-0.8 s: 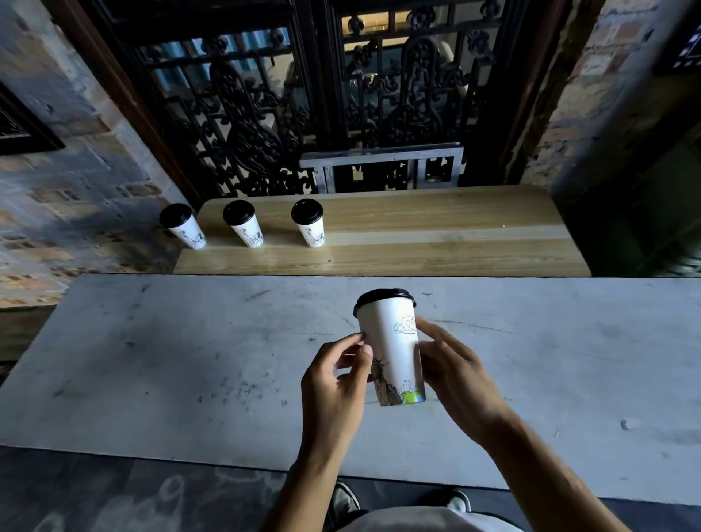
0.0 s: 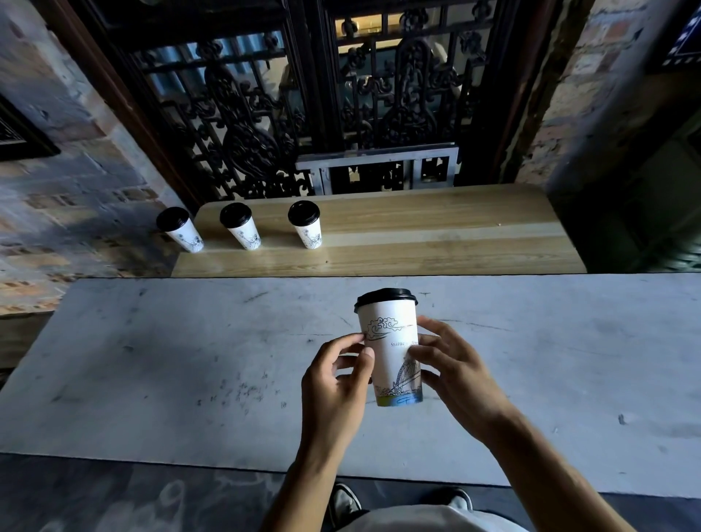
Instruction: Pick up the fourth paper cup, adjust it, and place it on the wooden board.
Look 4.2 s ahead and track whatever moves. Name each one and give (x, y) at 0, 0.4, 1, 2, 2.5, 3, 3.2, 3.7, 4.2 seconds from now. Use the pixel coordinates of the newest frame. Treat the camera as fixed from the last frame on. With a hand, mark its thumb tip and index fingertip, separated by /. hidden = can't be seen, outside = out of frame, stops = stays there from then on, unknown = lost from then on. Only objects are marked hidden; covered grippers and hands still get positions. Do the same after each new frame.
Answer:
white paper cup with black lid: (391, 346) (391, 346) (392, 342) (393, 337) (409, 322) (400, 288) (383, 262) (368, 220) (370, 221)
left hand: (366, 351)/(364, 340) (371, 353)/(362, 338) (379, 351)/(368, 334) (383, 357)/(370, 333) (399, 349)/(386, 319) (392, 318)/(383, 287) (385, 282)/(369, 263) (361, 242)/(355, 222) (360, 243)/(355, 226)
right hand: (413, 351)/(407, 322) (414, 351)/(409, 318) (411, 355)/(411, 320) (418, 360)/(417, 315) (431, 350)/(426, 312) (409, 318)/(405, 290) (387, 285)/(389, 263) (369, 237)/(376, 219) (372, 243)/(378, 228)

